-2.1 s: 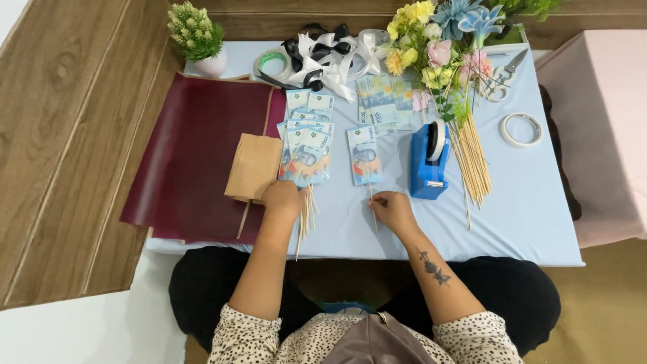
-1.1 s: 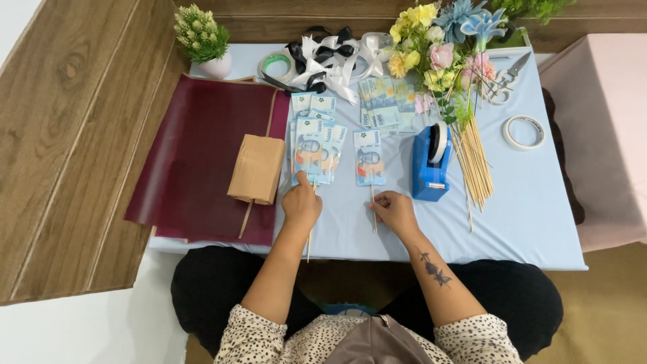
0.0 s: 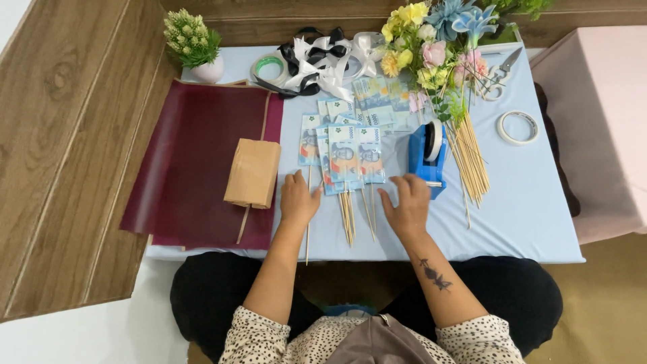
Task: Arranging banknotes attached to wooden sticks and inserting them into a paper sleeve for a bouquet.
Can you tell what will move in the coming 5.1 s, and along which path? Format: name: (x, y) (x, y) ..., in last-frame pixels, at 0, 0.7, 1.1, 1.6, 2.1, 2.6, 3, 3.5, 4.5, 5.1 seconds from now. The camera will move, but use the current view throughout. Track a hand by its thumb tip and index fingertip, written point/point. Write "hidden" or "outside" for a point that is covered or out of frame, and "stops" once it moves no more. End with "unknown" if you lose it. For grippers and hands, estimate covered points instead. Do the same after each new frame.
blue tape dispenser: (427, 160) (442, 157) (544, 169) (537, 169) (532, 177) stops
blue banknote on a stick: (371, 155) (371, 155) (371, 155) (371, 155) (372, 154) (367, 153) (368, 154) (381, 162) (395, 168) (395, 168)
bunch of banknotes on sticks: (341, 154) (341, 154) (341, 154) (341, 154) (342, 149) (339, 151) (336, 152) (346, 151) (341, 141) (341, 141)
small stack of banknotes on sticks: hidden hidden hidden hidden hidden hidden hidden hidden (387, 142) (444, 144)
left hand: (321, 191)/(300, 173) (326, 190)/(313, 182) (324, 188)/(313, 181) (323, 190)/(312, 180) (338, 193)/(332, 183) (336, 194)/(330, 183) (333, 193)/(332, 189) (341, 195)/(336, 185) (339, 199)/(330, 178) (329, 193)/(324, 174)
right hand: (381, 188)/(392, 177) (427, 177)/(466, 167) (524, 181)/(568, 186) (511, 171)/(559, 182) (340, 211)/(366, 196) (358, 209)/(366, 194) (353, 205)/(366, 194) (364, 198)/(365, 202) (402, 192)/(403, 193) (389, 195)/(395, 197)

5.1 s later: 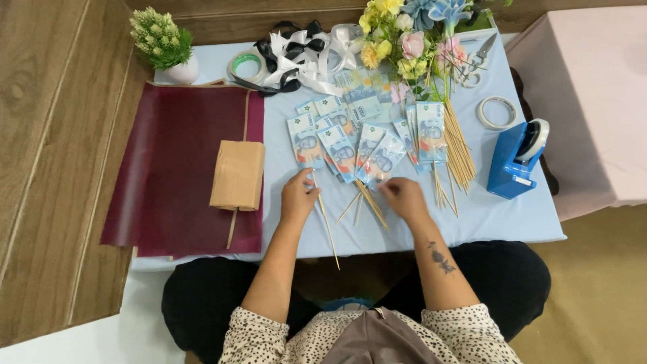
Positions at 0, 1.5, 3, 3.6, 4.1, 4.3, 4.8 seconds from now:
bunch of banknotes on sticks: (333, 140) (333, 140) (289, 136) (283, 133) (284, 135) (285, 134) (296, 133)
left hand: (318, 190)/(311, 171) (312, 187)/(302, 190) (315, 186)/(307, 180) (305, 183)/(301, 172) (306, 184)/(304, 175) (307, 184)/(302, 170) (311, 185)/(297, 167)
right hand: (378, 187)/(384, 189) (423, 177)/(427, 175) (327, 217)/(331, 214) (365, 198)/(366, 195) (364, 201)/(365, 201) (382, 186)/(384, 186) (372, 197)/(376, 196)

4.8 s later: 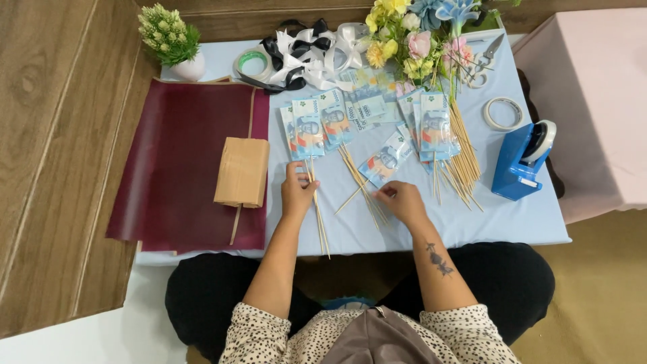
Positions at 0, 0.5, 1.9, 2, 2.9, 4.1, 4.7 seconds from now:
bunch of banknotes on sticks: (303, 129) (303, 130) (293, 130) (292, 129) (299, 131) (380, 114) (397, 110)
left hand: (316, 183)/(302, 165) (323, 182)/(314, 173) (320, 182)/(308, 169) (318, 182)/(306, 169) (322, 183)/(308, 172) (389, 174)/(377, 160) (374, 181)/(368, 170)
right hand: (376, 196)/(381, 195) (359, 199)/(358, 194) (361, 206)/(366, 200) (367, 210)/(370, 204) (344, 202)/(344, 190) (390, 198)/(396, 191) (406, 191)/(412, 175)

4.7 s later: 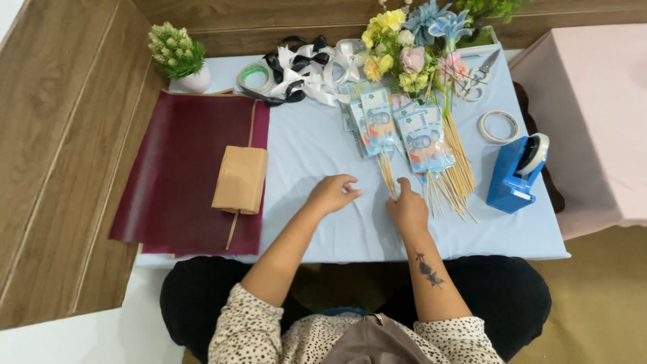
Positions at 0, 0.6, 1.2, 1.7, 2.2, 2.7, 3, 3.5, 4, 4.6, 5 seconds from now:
foam block in brown paper sleeve: (240, 179) (242, 181) (308, 183) (320, 189) (325, 194) (334, 194) (342, 208) (333, 232) (332, 224) (339, 226) (341, 229)
blue banknote on a stick: (425, 144) (425, 144) (425, 144) (425, 144) (422, 145) (441, 117) (435, 107) (433, 125) (440, 127) (432, 119) (422, 110)
bunch of banknotes on sticks: (374, 123) (359, 124) (353, 119) stops
left hand: (359, 192)/(355, 181) (244, 184)/(215, 177) (306, 197)/(279, 161) (322, 208)/(299, 170) (325, 212)/(294, 163) (329, 210)/(312, 169) (337, 214)/(323, 174) (337, 228)/(343, 188) (337, 221)/(339, 181) (342, 224)/(342, 183) (345, 230)/(345, 194)
right hand: (393, 202)/(399, 186) (403, 199)/(407, 197) (398, 196)/(403, 199) (375, 190)/(386, 187) (424, 192)/(426, 186) (434, 170)/(436, 170) (412, 164)/(417, 165) (369, 174)/(375, 173) (369, 173)/(373, 173) (366, 175)/(370, 177) (363, 177)/(367, 178)

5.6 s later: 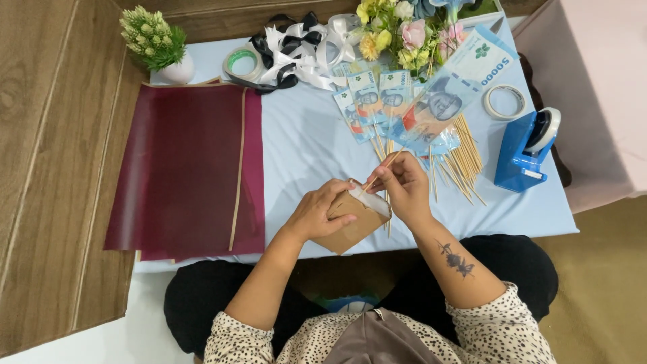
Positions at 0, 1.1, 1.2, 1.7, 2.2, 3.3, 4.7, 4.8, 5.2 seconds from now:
blue banknote on a stick: (452, 92) (444, 90) (442, 91) (467, 100) (471, 104) (417, 103) (422, 106) (461, 96) (458, 95)
right hand: (380, 166)/(383, 169) (376, 165)/(381, 169) (374, 165)/(379, 170) (380, 167)/(382, 170) (382, 169)/(383, 171) (372, 165)/(374, 161) (375, 163)/(375, 165) (399, 149)/(396, 155) (397, 156)/(398, 158)

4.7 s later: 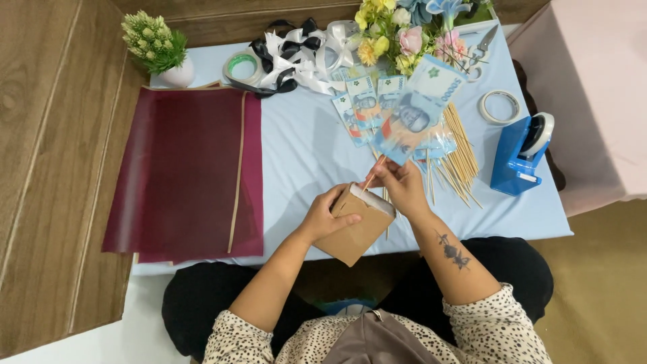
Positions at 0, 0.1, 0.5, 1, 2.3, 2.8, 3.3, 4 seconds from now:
blue banknote on a stick: (420, 109) (457, 100) (455, 99) (447, 101) (389, 120) (395, 120) (387, 134) (384, 128)
right hand: (374, 165)/(374, 168) (397, 152)/(394, 158) (395, 158)/(396, 161) (391, 159)/(394, 162) (355, 182)/(361, 182) (369, 169)/(375, 170) (358, 179)/(365, 178) (363, 169)/(373, 169)

